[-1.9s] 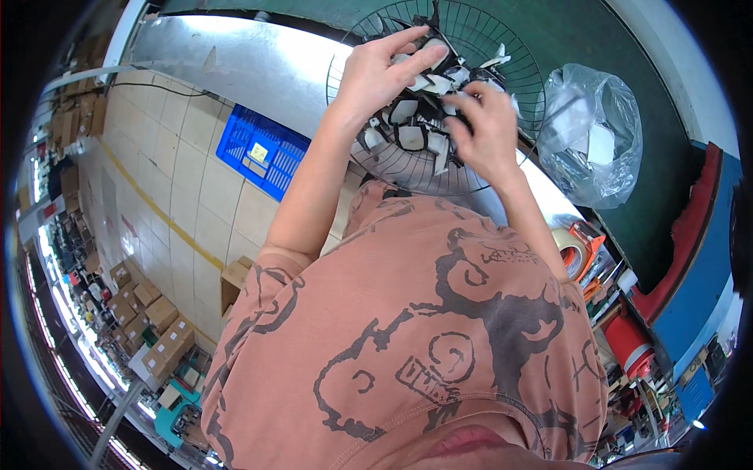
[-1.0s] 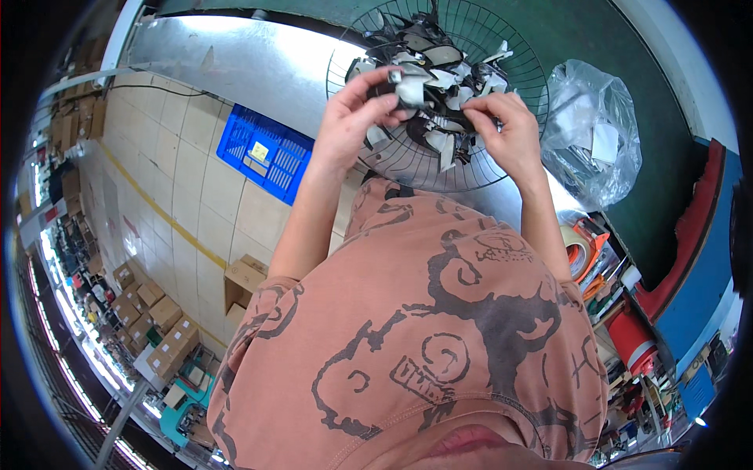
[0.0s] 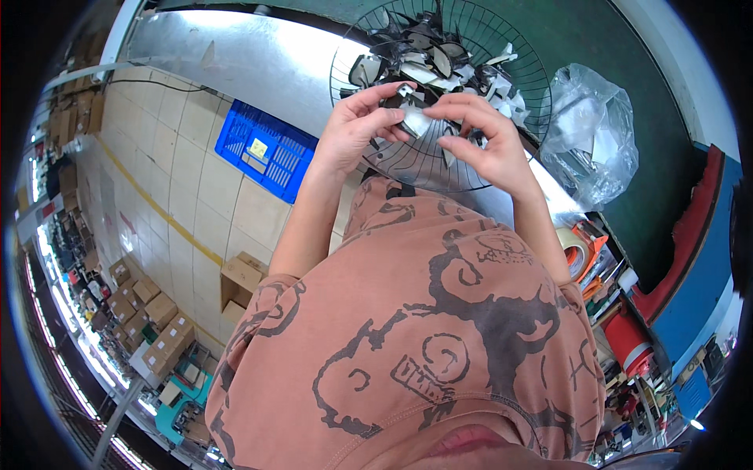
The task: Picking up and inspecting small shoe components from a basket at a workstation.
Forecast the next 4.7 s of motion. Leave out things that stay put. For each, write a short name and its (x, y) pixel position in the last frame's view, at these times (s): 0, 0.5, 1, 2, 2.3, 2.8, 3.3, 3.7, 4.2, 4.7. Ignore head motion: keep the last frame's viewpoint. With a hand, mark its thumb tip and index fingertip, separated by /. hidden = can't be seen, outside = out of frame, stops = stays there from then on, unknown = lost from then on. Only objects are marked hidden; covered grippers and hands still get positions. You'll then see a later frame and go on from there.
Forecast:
black and white shoe component: (411, 115) (434, 128) (435, 117) hidden hidden hidden hidden hidden hidden hidden
black and white shoe component: hidden hidden hidden (453, 123) (444, 122) (434, 113) hidden hidden hidden hidden
black and white shoe component: hidden hidden hidden hidden hidden hidden hidden (454, 123) (449, 126) (452, 165)
left hand: (399, 114)/(408, 90) (425, 132)/(434, 107) (429, 122)/(435, 93) (445, 137)/(446, 100) (457, 148)/(447, 100) (439, 136)/(434, 87) (420, 86)/(416, 60) (442, 105)/(451, 89) (442, 114)/(449, 99) (448, 161)/(459, 148)
right hand: (445, 136)/(434, 113) (454, 120)/(448, 116) (457, 113)/(450, 114) (461, 122)/(462, 111) (466, 118)/(469, 114) (511, 105)/(502, 85) (482, 107)/(481, 77) (482, 108)/(483, 90) (461, 138)/(459, 124) (532, 93)/(527, 89)

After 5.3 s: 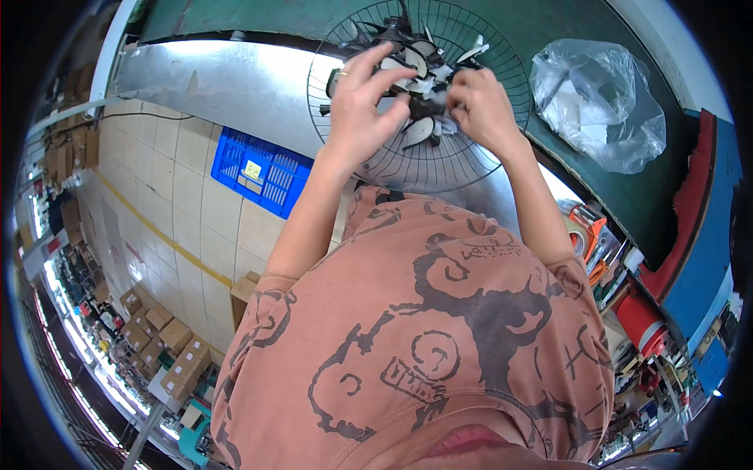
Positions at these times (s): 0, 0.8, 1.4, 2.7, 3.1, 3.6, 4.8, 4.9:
black and white shoe component: hidden hidden hidden (440, 71) (444, 89) (420, 125) (425, 114) (423, 118)
left hand: (402, 100)/(412, 77) (414, 127)/(424, 101) (428, 134)/(433, 97) (425, 140)/(418, 115) (431, 128)/(415, 79) (420, 143)/(428, 102) (431, 133)/(430, 91) (429, 137)/(429, 95)
right hand: (457, 111)/(451, 107) (440, 124)/(440, 116) (447, 112)/(448, 118) (442, 74)/(445, 71) (473, 92)/(474, 90) (439, 121)/(453, 123) (470, 108)/(472, 104) (460, 113)/(462, 106)

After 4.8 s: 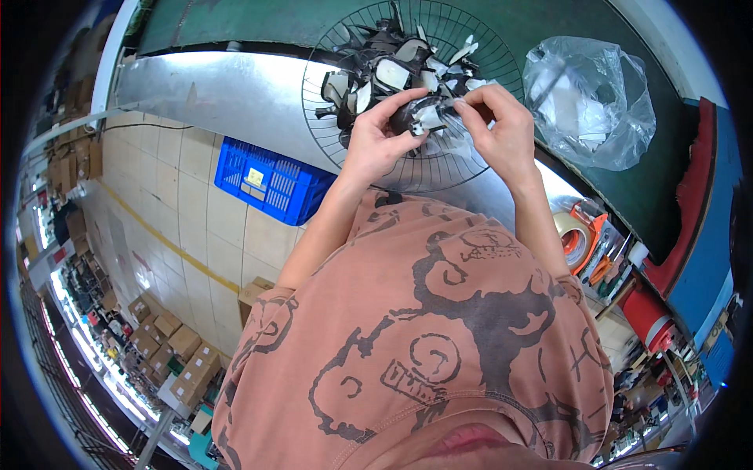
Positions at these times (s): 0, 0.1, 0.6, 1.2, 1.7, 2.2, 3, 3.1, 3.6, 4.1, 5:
black and white shoe component: (420, 116) (418, 120) (412, 119) (392, 115) (405, 132) hidden hidden hidden hidden hidden hidden
black shoe component with long white sole: hidden hidden hidden hidden hidden hidden (426, 57) (410, 49) stops
left hand: (426, 135)/(425, 93) (424, 139)/(424, 97) (425, 140)/(423, 102) (406, 133)/(399, 91) (380, 146)/(399, 104) (377, 121)/(366, 86) (353, 117)/(347, 96) (350, 105)/(340, 84) (377, 117)/(386, 99) (370, 98)/(357, 89) (402, 150)/(410, 105)
right hand: (463, 108)/(466, 104) (454, 114)/(455, 106) (440, 114)/(440, 109) (464, 102)/(457, 96) (450, 71)/(444, 65) (443, 71)/(438, 66) (460, 67)/(450, 61) (455, 68)/(446, 60) (435, 79)/(427, 78) (416, 95)/(411, 91) (419, 132)/(428, 132)

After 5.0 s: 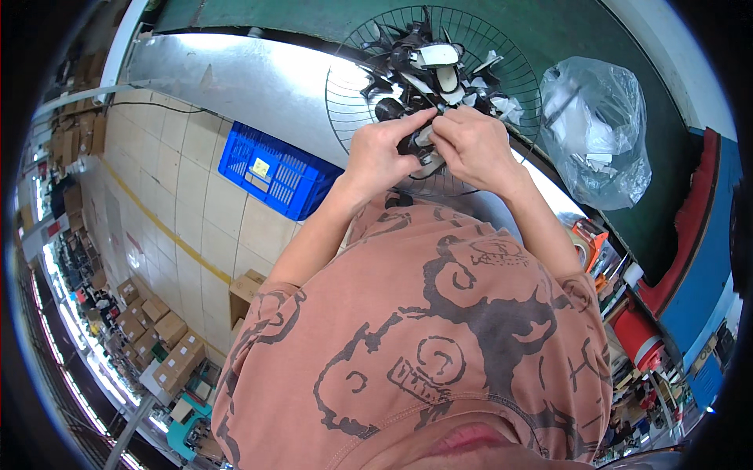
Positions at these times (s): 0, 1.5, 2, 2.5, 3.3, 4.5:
black and white shoe component: (419, 139) (436, 178) (415, 123) (395, 110) hidden hidden
left hand: (419, 153)/(431, 110) (426, 185)/(446, 146) (429, 145)/(432, 97) (405, 125)/(398, 74) (379, 106)/(372, 66) (408, 129)/(414, 101)
right hand: (439, 138)/(447, 138) (517, 51)/(520, 52) (445, 132)/(449, 125) (441, 153)/(446, 150) (446, 114)/(451, 97) (441, 140)/(436, 126)

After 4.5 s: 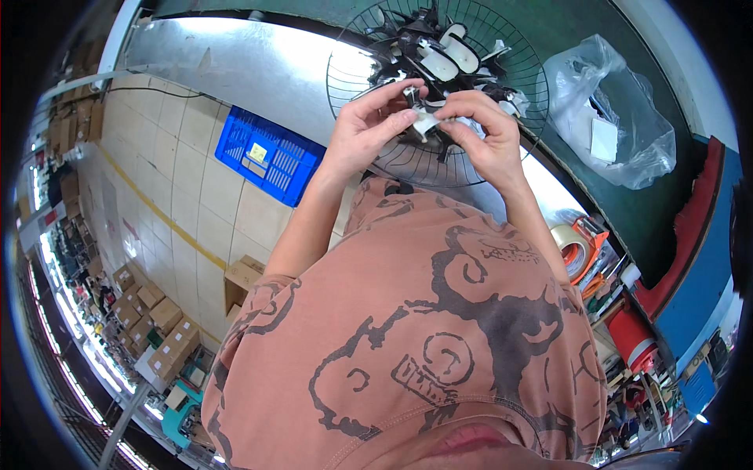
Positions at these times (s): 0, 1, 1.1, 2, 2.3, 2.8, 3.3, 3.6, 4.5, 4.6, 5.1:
black and white shoe component: hidden hidden hidden hidden hidden hidden hidden hidden hidden (389, 94) (366, 95)
left hand: (411, 116)/(418, 88) (393, 107)/(396, 78) (400, 103)/(401, 68) (400, 86)/(397, 63) (432, 105)/(432, 86) (413, 91)/(413, 78) (401, 140)/(411, 121) (391, 103)/(387, 89) (401, 108)/(405, 81) (401, 106)/(403, 87) (366, 75)/(378, 72)
right hand: (445, 129)/(440, 114) (439, 101)/(444, 97) (438, 94)/(443, 89) (502, 94)/(496, 90) (510, 86)/(505, 87) (473, 75)/(476, 61) (446, 147)/(451, 134) (458, 156)/(462, 138) (502, 92)/(504, 76) (493, 97)/(492, 85) (456, 99)/(453, 73)

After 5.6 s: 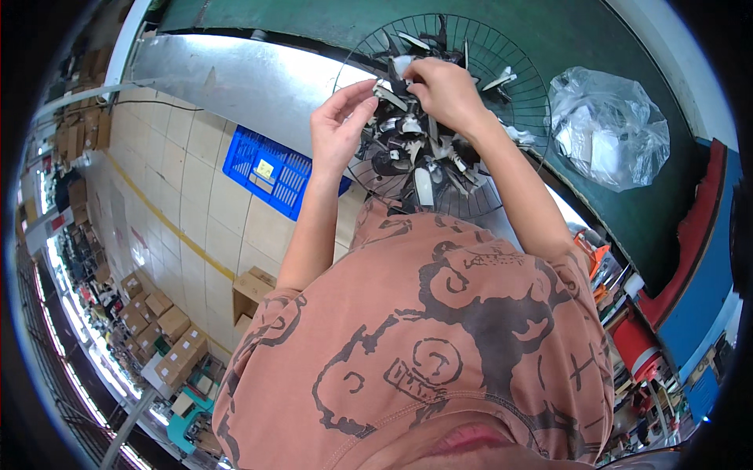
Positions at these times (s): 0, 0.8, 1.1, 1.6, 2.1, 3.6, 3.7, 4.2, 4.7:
black and white shoe component: (402, 70) (421, 129) (426, 125) (400, 108) hidden hidden hidden hidden hidden
black and white shoe component: hidden hidden hidden hidden hidden hidden hidden (424, 55) (449, 107)
left hand: (378, 102)/(375, 83) (434, 157)/(429, 105) (428, 132)/(427, 96) (419, 120)/(413, 88) (408, 62)/(414, 56) (430, 161)/(430, 137) (422, 103)/(418, 76) (397, 76)/(390, 61) (462, 120)/(458, 75)
right hand: (413, 88)/(410, 75) (441, 131)/(439, 122) (447, 125)/(446, 114) (480, 107)/(478, 108) (479, 110)/(483, 94) (505, 62)/(503, 62) (476, 58)/(473, 52) (446, 71)/(441, 68) (470, 112)/(462, 101)

